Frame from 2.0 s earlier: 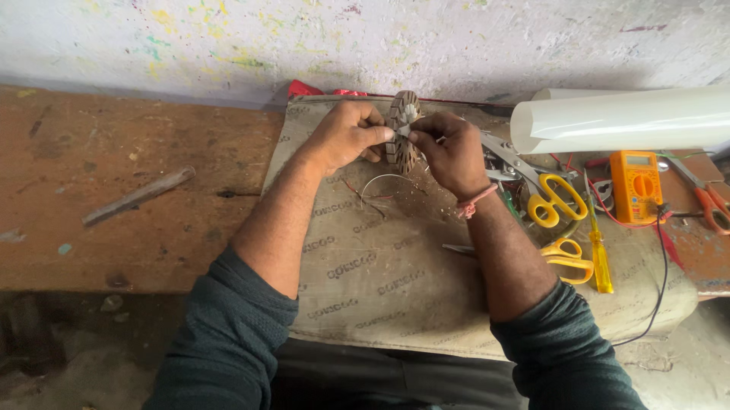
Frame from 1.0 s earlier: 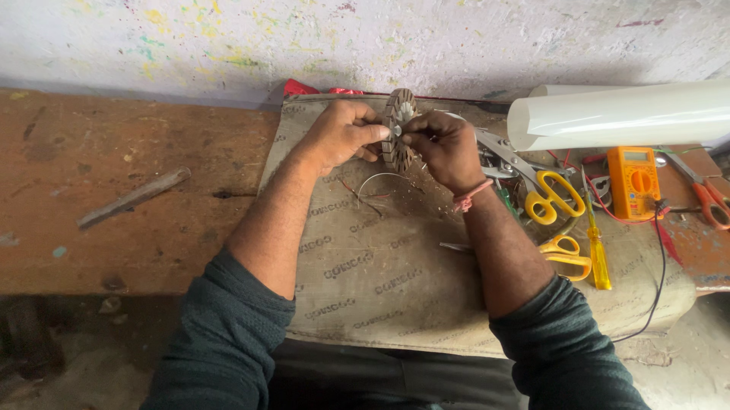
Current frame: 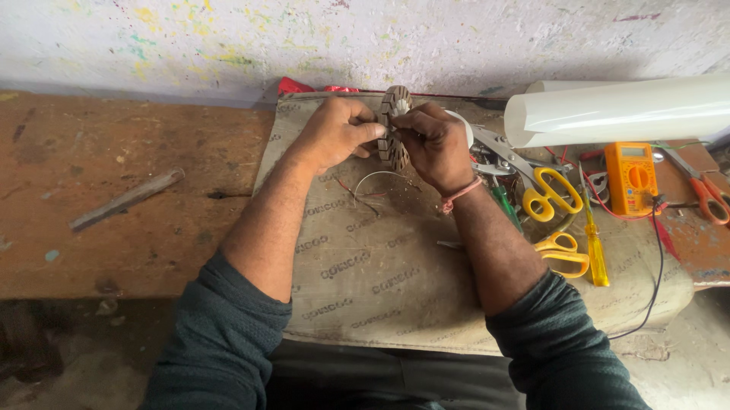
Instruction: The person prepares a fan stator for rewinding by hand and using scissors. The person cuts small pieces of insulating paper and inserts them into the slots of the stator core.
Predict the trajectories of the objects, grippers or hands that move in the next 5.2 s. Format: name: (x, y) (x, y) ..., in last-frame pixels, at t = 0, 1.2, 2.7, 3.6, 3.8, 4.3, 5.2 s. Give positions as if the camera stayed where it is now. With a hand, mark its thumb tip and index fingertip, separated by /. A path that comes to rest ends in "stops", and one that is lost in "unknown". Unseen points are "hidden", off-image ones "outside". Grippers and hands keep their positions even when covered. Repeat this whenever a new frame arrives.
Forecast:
round slotted metal fan stator with shaft: (395, 128) (396, 124) (401, 117) stops
small folded white paper insert: (389, 130) (393, 130) (405, 120) hidden hidden hidden hidden
left hand: (382, 128)/(380, 127) (383, 126)/(380, 127) (362, 127)/(372, 109) (387, 131)/(380, 116) stops
right hand: (398, 132)/(396, 121) (396, 138)/(402, 128) (415, 120)/(413, 120) (437, 104)/(425, 107) (434, 104)/(428, 98) (431, 103)/(429, 97) (419, 112)/(423, 116)

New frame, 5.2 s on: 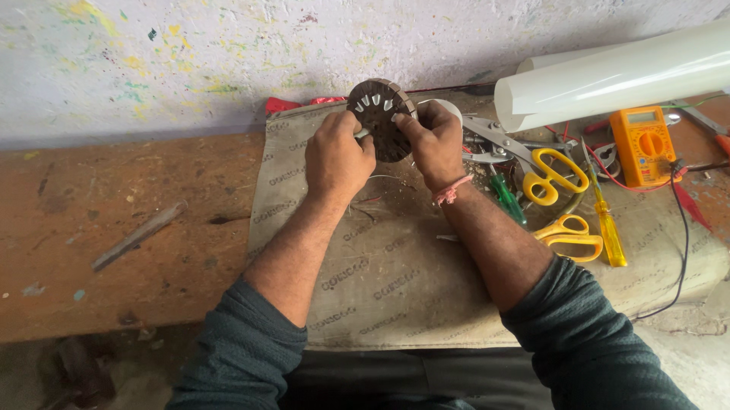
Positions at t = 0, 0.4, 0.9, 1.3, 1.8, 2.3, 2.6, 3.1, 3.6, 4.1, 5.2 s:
round slotted metal fan stator with shaft: (382, 120) (382, 120) (382, 120) (385, 119) (388, 119) (378, 119) (373, 123) (370, 128) (377, 118) (381, 118) (374, 135)
curled white insulating paper strip: (451, 109) (451, 109) (451, 109) (451, 109) (451, 109) (451, 109) (451, 109) (451, 109) (451, 109) (426, 117) (423, 92)
left hand: (368, 138)/(357, 129) (368, 139)/(355, 130) (369, 140)/(357, 129) (369, 139)/(359, 130) (374, 141)/(362, 132) (355, 135)/(343, 128) (347, 140)/(340, 131) (345, 139)/(345, 129) (338, 113)/(331, 101) (376, 129)/(355, 127) (398, 140)/(389, 128)
right hand: (400, 117)/(405, 120) (398, 119)/(406, 127) (397, 120)/(408, 119) (399, 121)/(408, 121) (407, 120)/(419, 126) (417, 96)/(409, 110) (392, 127)/(384, 123) (384, 129)/(382, 126) (390, 116)/(392, 115) (425, 143)/(434, 122) (413, 117)/(410, 104)

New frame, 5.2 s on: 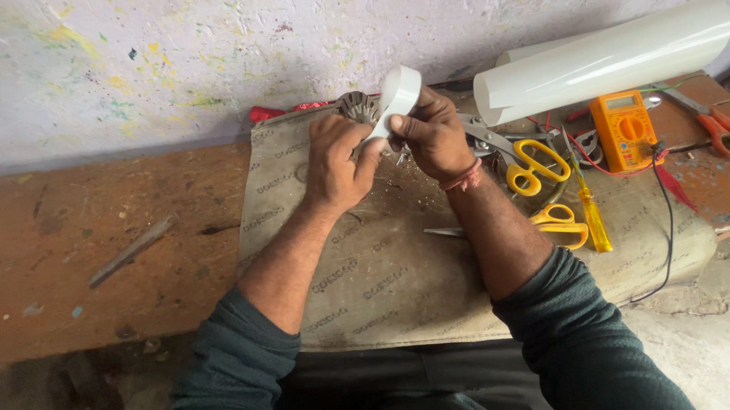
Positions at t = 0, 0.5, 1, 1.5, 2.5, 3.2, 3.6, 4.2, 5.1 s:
curled white insulating paper strip: (397, 96) (391, 93) (401, 149) (382, 97) (384, 101) (386, 103) (387, 103) (378, 105) (390, 132)
large yellow-handled scissors: (516, 153) (516, 153) (520, 154) (452, 224) (422, 201) (423, 199) (422, 199) (421, 203) (470, 170)
left hand: (381, 142)/(372, 131) (376, 135)/(377, 127) (393, 149)/(397, 144) (376, 75)/(380, 75) (382, 92)/(382, 97) (385, 94)/(387, 97) (384, 95)/(386, 98) (385, 94)/(386, 96) (406, 174)/(417, 170)
right hand: (395, 118)/(392, 106) (480, 117)/(484, 117) (527, 169)/(534, 145) (486, 254)/(456, 208) (457, 235)/(444, 192) (452, 233)/(442, 193) (451, 232)/(442, 193) (449, 234)/(440, 194) (488, 198)/(487, 164)

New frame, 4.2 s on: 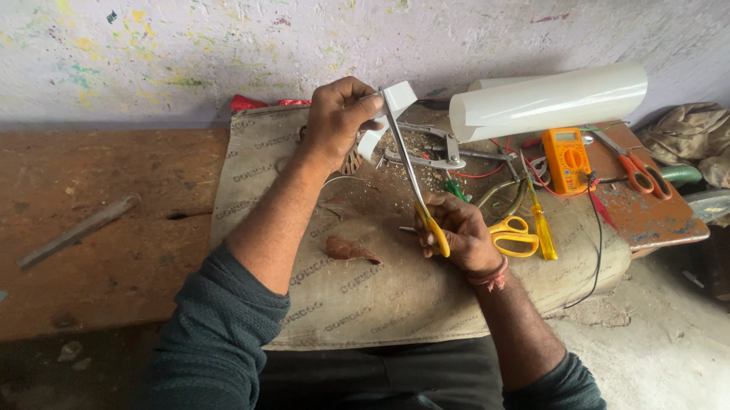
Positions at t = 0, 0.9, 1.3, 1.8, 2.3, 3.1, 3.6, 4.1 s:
curled white insulating paper strip: (396, 102) (384, 131) (406, 131) (383, 78) (403, 97) stops
large yellow-handled scissors: (419, 199) (461, 172) (454, 176) (425, 196) (424, 195) (420, 193) stops
left hand: (379, 99)/(378, 101) (385, 178)/(394, 175) (406, 149)/(404, 148) (367, 84)/(364, 73) (380, 97)/(379, 89) (381, 98)/(379, 91) (380, 99)/(378, 92) (373, 97)/(369, 95)
right hand: (427, 235)/(419, 198) (462, 204)/(461, 174) (457, 211)/(453, 176) (440, 233)/(426, 191) (432, 230)/(425, 189) (429, 230)/(423, 189) stops

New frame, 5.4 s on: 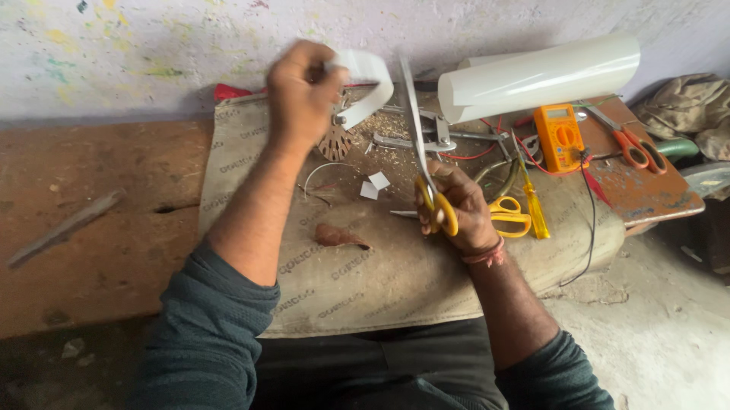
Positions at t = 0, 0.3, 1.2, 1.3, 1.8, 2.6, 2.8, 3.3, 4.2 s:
curled white insulating paper strip: (372, 75) (357, 53) (378, 77) (380, 78) (385, 77) (390, 68) (384, 67) (398, 64) (401, 58)
large yellow-handled scissors: (424, 173) (411, 179) (408, 177) (408, 177) (409, 177) (423, 171) stops
left hand: (350, 75)/(346, 72) (337, 61)/(332, 47) (361, 81)/(358, 72) (361, 81)/(358, 72) (363, 81)/(359, 73) (369, 66)/(363, 65) (363, 57)/(362, 52) (358, 63)/(353, 66) (361, 55)/(363, 53)
right hand: (439, 211)/(424, 167) (427, 219)/(410, 187) (417, 214)/(410, 174) (417, 214)/(410, 174) (418, 212)/(410, 172) (433, 197)/(425, 171) (429, 194)/(421, 170) (426, 200)/(420, 176) (425, 200)/(419, 178)

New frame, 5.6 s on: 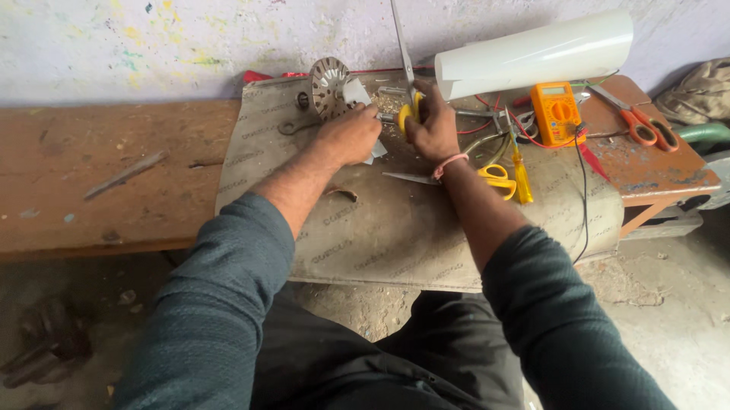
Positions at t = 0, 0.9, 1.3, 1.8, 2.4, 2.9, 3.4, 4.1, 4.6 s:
curled white insulating paper strip: (356, 93) (362, 38) (361, 34) (364, 41) (367, 41) (366, 42) (363, 33) (338, 56) (345, 38)
large yellow-handled scissors: (411, 91) (382, 117) (381, 121) (382, 123) (381, 123) (382, 123) (384, 124) (414, 102) (399, 108)
left hand: (364, 138)/(369, 134) (342, 30)/(341, 20) (347, 37)/(345, 29) (348, 38)/(345, 31) (348, 38)/(347, 31) (348, 39)/(345, 32) (348, 33)/(347, 32) (358, 93)/(366, 93) (337, 25)/(333, 19)
right hand: (411, 118)/(413, 81) (385, 138)/(380, 107) (382, 144)/(377, 118) (385, 147)/(380, 128) (384, 147)/(379, 127) (383, 146)/(381, 131) (388, 147)/(381, 123) (413, 122)/(412, 102) (406, 132)/(398, 108)

